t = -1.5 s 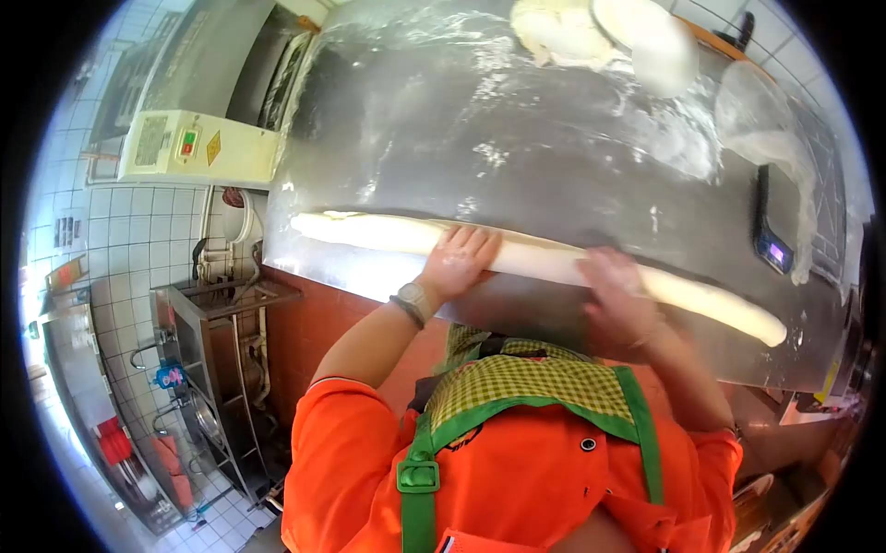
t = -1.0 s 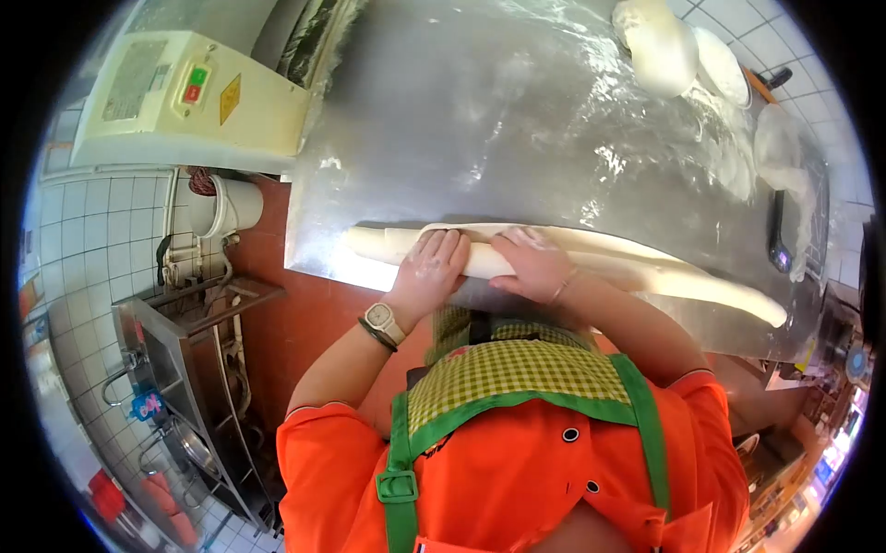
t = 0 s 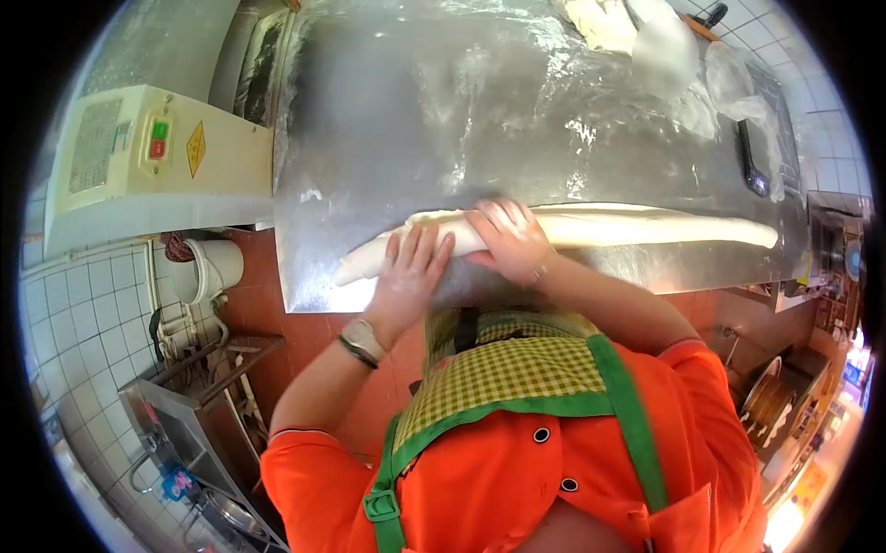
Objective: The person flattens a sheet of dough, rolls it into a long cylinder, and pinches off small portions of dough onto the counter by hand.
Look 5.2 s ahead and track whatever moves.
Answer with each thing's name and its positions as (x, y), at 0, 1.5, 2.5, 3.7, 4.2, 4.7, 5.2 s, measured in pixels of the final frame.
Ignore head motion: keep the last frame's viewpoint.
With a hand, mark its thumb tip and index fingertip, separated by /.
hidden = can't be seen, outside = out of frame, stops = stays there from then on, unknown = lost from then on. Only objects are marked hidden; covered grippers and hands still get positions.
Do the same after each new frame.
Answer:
long dough cylinder: (561, 228) (585, 231) (697, 224) (752, 238) (715, 236) (654, 235) (615, 237)
left hand: (430, 268)/(437, 230) (480, 255)/(473, 222) (588, 238)/(596, 200) (757, 250)/(761, 229) (741, 249)/(740, 229) (585, 254)/(584, 221) (510, 265)/(515, 211)
right hand: (479, 267)/(470, 222) (606, 244)/(609, 213) (745, 245)/(751, 223) (780, 254)/(782, 239) (783, 252)/(782, 236) (749, 251)/(747, 222) (636, 258)/(632, 208)

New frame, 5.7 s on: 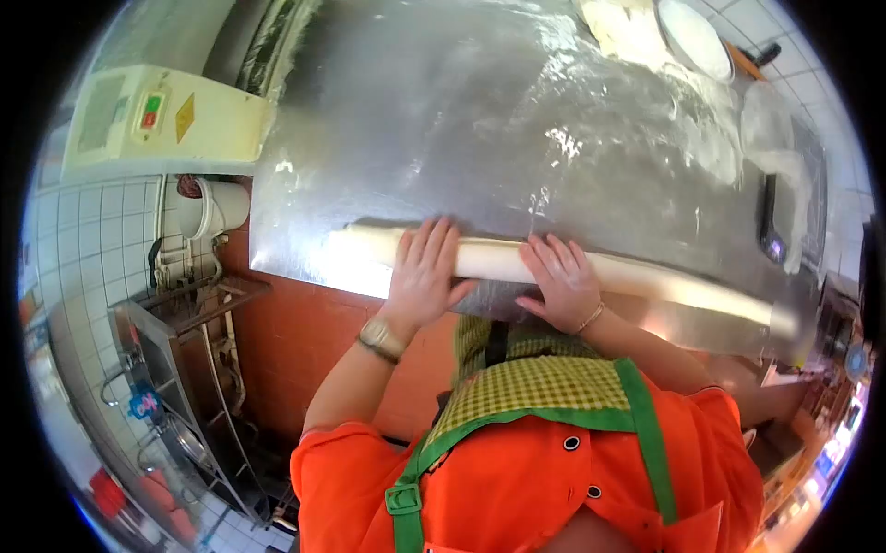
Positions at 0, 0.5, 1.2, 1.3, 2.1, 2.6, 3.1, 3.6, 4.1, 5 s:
long dough cylinder: (554, 267) (634, 272) (740, 304) (755, 309) (771, 325) (775, 307) (764, 291) (803, 319) stops
small steel pot: hidden hidden hidden hidden hidden hidden (858, 255) (850, 238) (846, 288) (850, 303)
orange-handled brush: hidden hidden hidden hidden hidden hidden hidden (831, 228) (831, 273) (829, 284)
left hand: (471, 268)/(452, 223) (364, 238)/(384, 203) (620, 301)/(644, 258) (689, 325)/(709, 294) (760, 330)/(772, 303) (757, 300)/(765, 275) (756, 281)/(752, 257) (800, 299)/(803, 280) (835, 308)/(836, 299) (847, 270)/(847, 276)
right hand: (523, 292)/(526, 241) (562, 277)/(566, 243) (758, 321)/(771, 303) (770, 322)/(781, 306) (771, 329)/(780, 310) (788, 313)/(793, 300) (808, 294)/(810, 285) (837, 245)/(838, 236) (842, 284)/(840, 281) (847, 309)/(851, 305)

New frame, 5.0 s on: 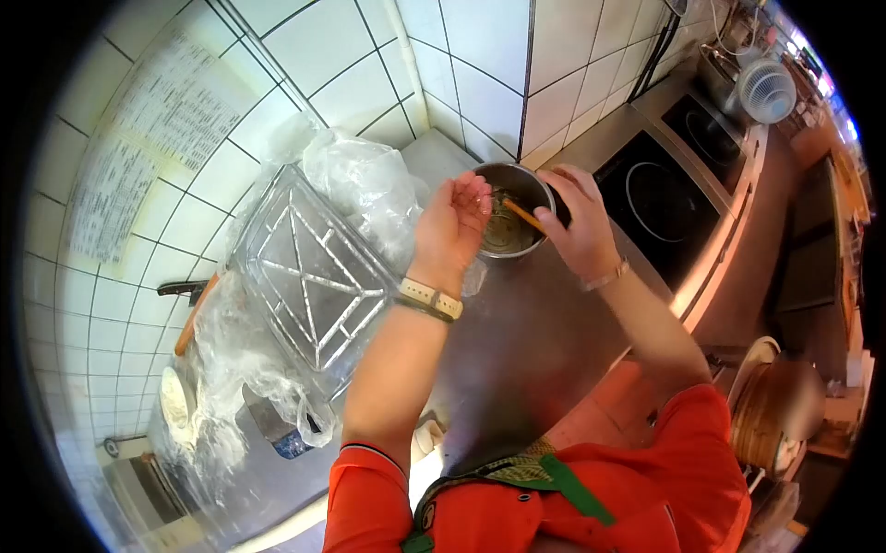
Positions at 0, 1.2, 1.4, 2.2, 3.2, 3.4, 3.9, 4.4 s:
long dough cylinder: (321, 512) (271, 544) (257, 552) (243, 551) (312, 520) (323, 508) (325, 519) (326, 519)
small steel pot: (507, 212) hidden hidden hidden (538, 190) stops
left hand: (446, 180)/(468, 175) (302, 524)/(294, 515) (267, 537)/(263, 532) outside (368, 490)/(350, 469) (409, 458)/(394, 437) (407, 499)/(394, 484) (401, 495)/(384, 476)
right hand: (543, 210)/(545, 179) (315, 521)/(298, 510) (287, 542)/(268, 532) outside/(226, 552) (421, 454)/(404, 434) (466, 432)/(451, 410) (413, 484)/(401, 464) (425, 467)/(412, 442)

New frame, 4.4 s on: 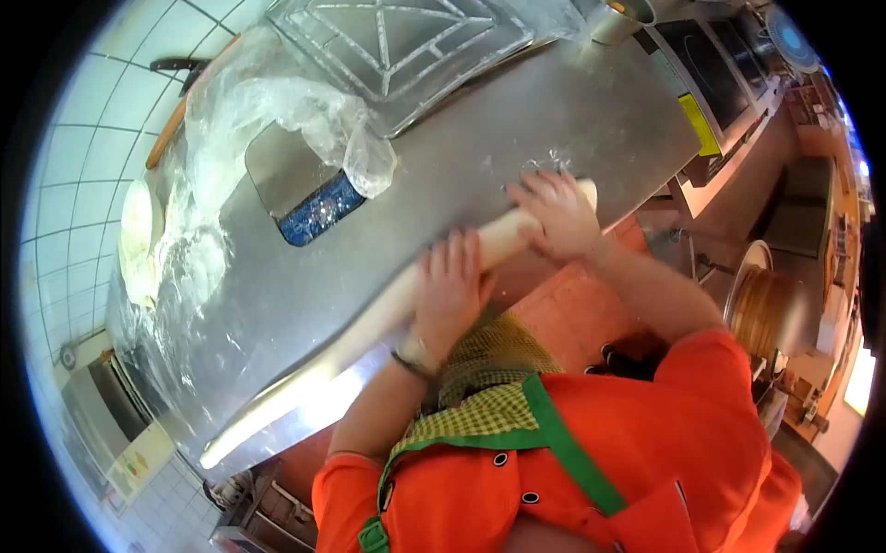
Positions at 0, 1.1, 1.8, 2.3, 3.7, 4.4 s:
long dough cylinder: (385, 312) (340, 330) (292, 375) (353, 342) (374, 312) (387, 303)
digital kitchen scale: (302, 185) (302, 185) (302, 185) (302, 185) (288, 114) (272, 101)
left hand: (488, 272)/(471, 237) (337, 352)/(310, 328) (221, 454)/(204, 446) (218, 459)/(201, 447) (309, 159)/(251, 143) (442, 265)/(407, 222)
right hand: (524, 226)/(515, 184) (440, 280)/(408, 242) (241, 446)/(218, 432) (212, 456)/(204, 448) (544, 192)/(511, 153) (481, 237)/(463, 195)

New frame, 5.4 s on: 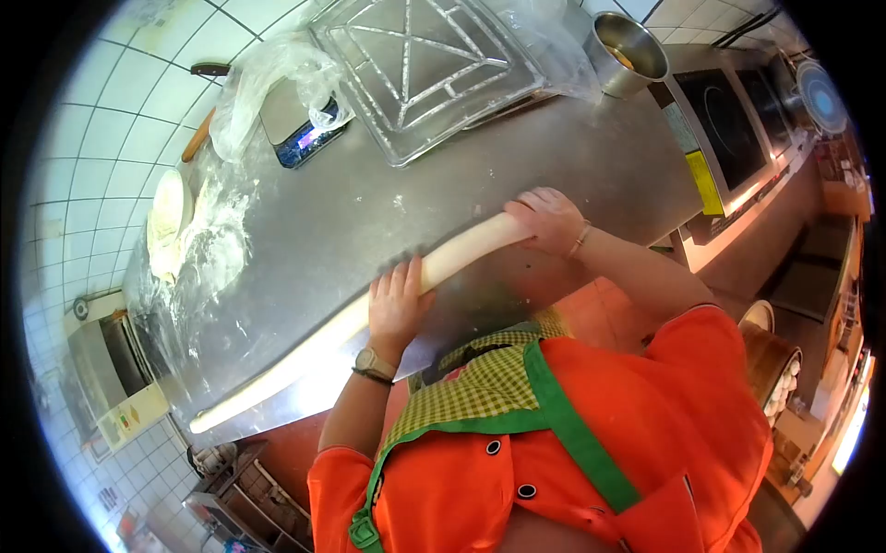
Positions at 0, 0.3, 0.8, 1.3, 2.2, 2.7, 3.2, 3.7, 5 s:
long dough cylinder: (367, 307) (374, 299) (349, 311) (333, 330) (306, 364) (306, 364) (306, 364) (349, 322) (345, 326)
dough scrap: hidden hidden hidden hidden (337, 244) (153, 256) hidden hidden hidden
small dough portion: hidden hidden hidden hidden hidden hidden hidden (496, 216) (321, 200)
left hand: (430, 290)/(413, 254) (489, 271)/(479, 220) (516, 230)/(529, 211) (536, 212)/(531, 200) (325, 222)/(334, 204) (152, 258)/(149, 262) (191, 252)/(177, 247) (507, 237)/(486, 201) (487, 240)/(470, 220)
right hand: (516, 241)/(509, 211) (527, 242)/(516, 204) (507, 214)/(507, 196) (508, 210)/(510, 201) (346, 253)/(331, 211) (404, 263)/(407, 238) (533, 219)/(549, 200) (500, 213)/(510, 192) (460, 185)/(454, 189)

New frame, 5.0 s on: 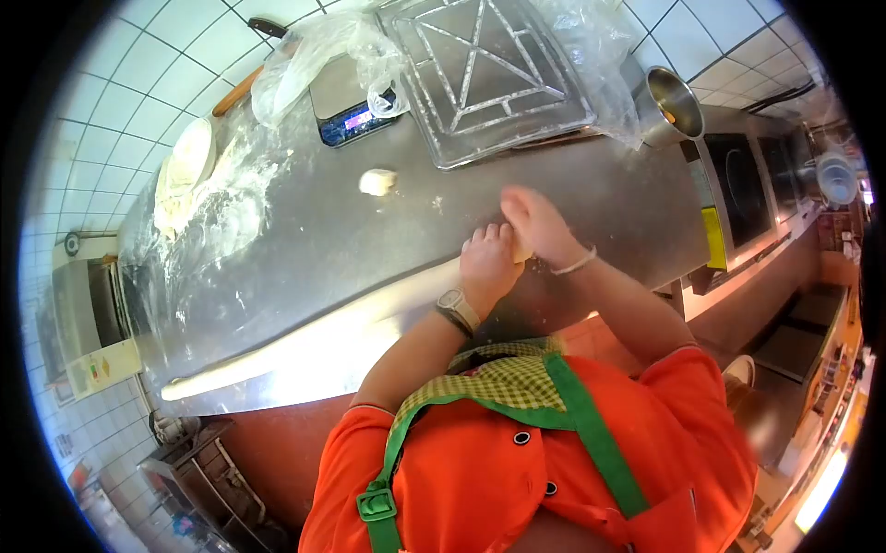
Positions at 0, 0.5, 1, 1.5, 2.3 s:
long dough cylinder: (353, 318) (346, 318) (344, 322) (333, 326) (329, 327)
small dough portion: (377, 182) (264, 182) stops
small dough portion: hidden hidden (391, 187) (299, 188) (299, 188)
small dough portion: hidden hidden hidden (504, 246) (332, 150)
left hand: (519, 258)/(507, 235) (519, 255)/(513, 244) (500, 261)/(485, 242) (494, 253)/(488, 246) (473, 264)/(463, 249)
right hand: (507, 200)/(498, 202) (520, 238)/(522, 241) (499, 205)/(491, 202) (492, 244)/(493, 241) (465, 240)/(465, 243)

